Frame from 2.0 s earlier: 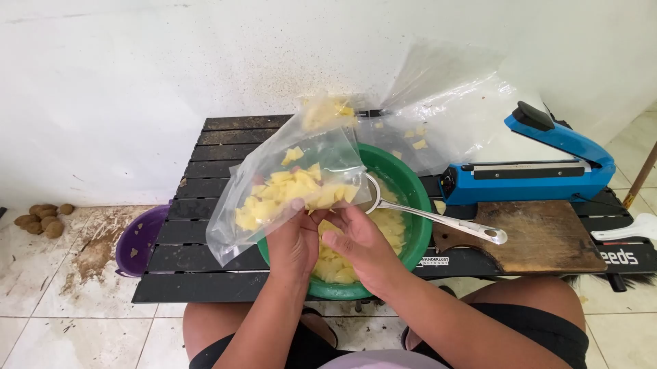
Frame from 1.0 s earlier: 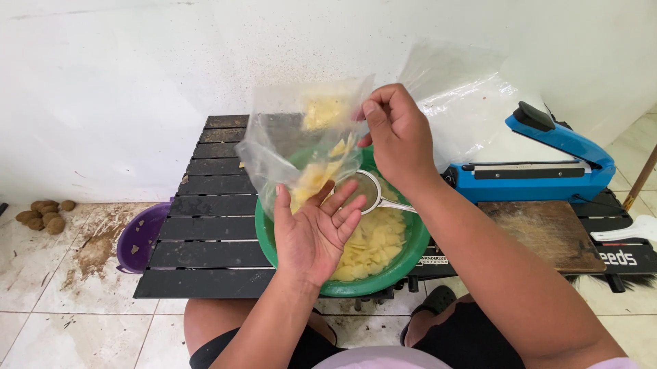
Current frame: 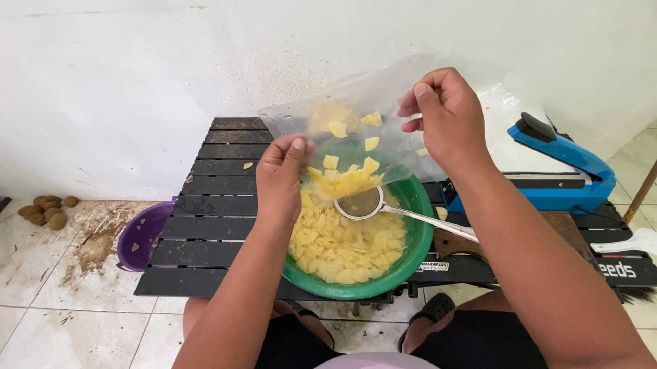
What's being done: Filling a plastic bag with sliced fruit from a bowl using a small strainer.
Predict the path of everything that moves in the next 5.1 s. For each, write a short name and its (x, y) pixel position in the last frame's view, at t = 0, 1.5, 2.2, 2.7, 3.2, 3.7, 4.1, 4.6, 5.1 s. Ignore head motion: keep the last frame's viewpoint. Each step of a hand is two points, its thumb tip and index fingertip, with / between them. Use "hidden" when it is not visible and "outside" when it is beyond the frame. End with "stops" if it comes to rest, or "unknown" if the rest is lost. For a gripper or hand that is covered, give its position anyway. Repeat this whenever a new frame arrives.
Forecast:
clear plastic bag of yellow slices: (347, 135) (336, 128) (342, 138) (347, 139) (334, 114) (335, 115) (343, 125) stops
left hand: (299, 144)/(302, 141) (330, 153)/(307, 139) (326, 147)/(305, 129) (325, 144)/(305, 127) (306, 117)/(288, 94) (306, 118)/(289, 95) (313, 126)/(295, 98) stops
right hand: (421, 88)/(417, 91) (372, 148)/(354, 145) (344, 165)/(327, 166) (326, 192)/(318, 194) (393, 203)/(390, 193) (397, 163)/(402, 135) (398, 175)/(401, 151) (419, 168)/(416, 145) (426, 207)/(428, 185)

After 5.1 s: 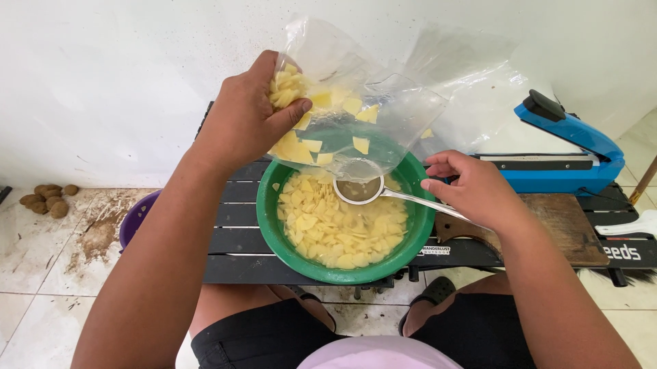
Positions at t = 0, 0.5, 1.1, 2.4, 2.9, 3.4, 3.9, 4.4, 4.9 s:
clear plastic bag of yellow slices: (339, 108) (341, 99) (340, 103) (341, 94) (337, 92) (332, 93) (330, 94) (322, 90) (302, 102)
left hand: (304, 107)/(285, 74) (307, 101)/(289, 69) (310, 102)/(294, 72) (311, 92)/(294, 65) (304, 87)/(285, 66) (295, 85)/(281, 67) (293, 84)/(274, 66) (281, 88)/(267, 70) (269, 114)/(255, 96)
right hand: (428, 189)/(430, 167) (360, 263)/(349, 232) (355, 273)/(341, 245) (313, 231)/(327, 170) (306, 210)/(332, 153) (314, 209)/(345, 149) (310, 215)/(333, 156) (331, 195)/(359, 136) (331, 188)/(349, 138)

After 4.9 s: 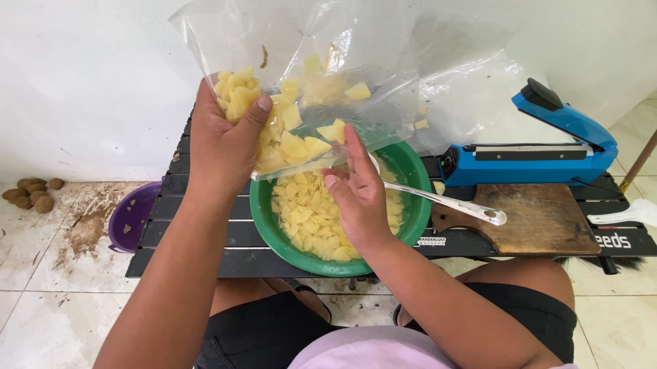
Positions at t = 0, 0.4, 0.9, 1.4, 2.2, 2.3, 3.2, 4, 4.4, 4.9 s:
clear plastic bag of yellow slices: (298, 90) (297, 98) (307, 100) (316, 124) (332, 135) (327, 135) (323, 166) (340, 203) (333, 188) (316, 175)
left hand: (264, 103)/(248, 82) (260, 115)/(241, 89) (230, 152)/(216, 139) (282, 136)/(267, 127) (303, 149)/(290, 129) (306, 160)/(287, 137) (304, 172)/(285, 155) (283, 181)/(331, 140) (256, 163)/(265, 161) (222, 129)/(226, 123)
right hand: (327, 181)/(346, 129) (336, 173)/(344, 127) (360, 117)/(347, 98) (368, 123)/(359, 110) (377, 136)/(374, 131) (380, 131)/(375, 126) (406, 111)/(434, 48) (366, 150)/(366, 148) (398, 132)/(390, 118) (389, 89)/(381, 83)

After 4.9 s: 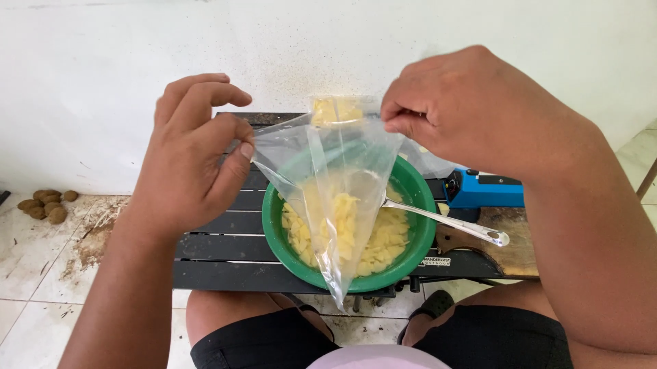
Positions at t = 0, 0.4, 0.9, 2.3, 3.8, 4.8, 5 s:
clear plastic bag of yellow slices: (331, 195) (327, 153) (246, 163) (250, 196) stops
left hand: (248, 151)/(251, 147) (271, 202)/(251, 168) (200, 211)/(242, 171) (252, 264)/(217, 201) (270, 256)/(224, 215) (308, 287)/(303, 273) (308, 287)/(303, 269)
right hand: (398, 119)/(391, 114) (340, 45)/(351, 55) (277, 88)/(292, 94) (326, 206)/(317, 186) (460, 260)/(459, 246) (451, 261)/(453, 248) (452, 259)/(451, 250)

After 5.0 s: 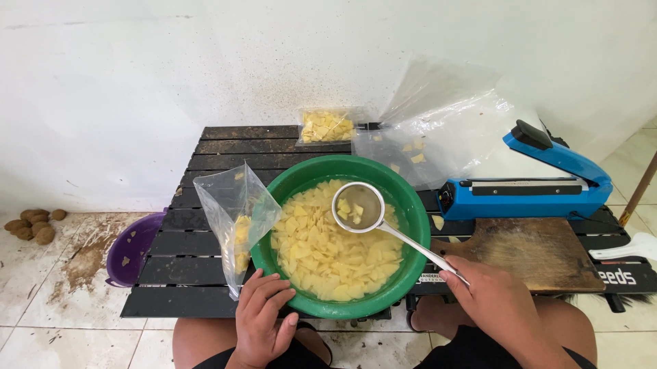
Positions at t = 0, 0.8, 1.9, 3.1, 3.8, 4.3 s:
small metal strainer: (383, 224) (372, 239) (386, 224) (379, 231) (383, 223) (381, 231)
left hand: (300, 312)/(294, 292) (299, 301)/(297, 291) stops

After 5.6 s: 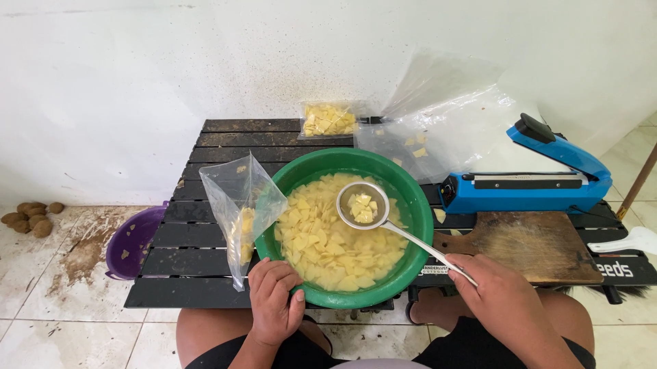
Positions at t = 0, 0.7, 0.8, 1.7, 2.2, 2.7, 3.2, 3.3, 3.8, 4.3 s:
small metal strainer: (387, 223) (386, 214) (392, 187) (387, 226) (388, 221) (387, 217) (385, 211) (393, 189) (394, 211) (391, 201)
right hand: (455, 276)/(451, 259) (453, 271)/(448, 253) (457, 263)/(457, 241) (450, 273)/(445, 258) (455, 274)/(448, 253) (455, 275)/(449, 255) (453, 272)/(450, 253) (460, 264)/(460, 242) (458, 272)/(456, 253) (454, 265)/(451, 245)

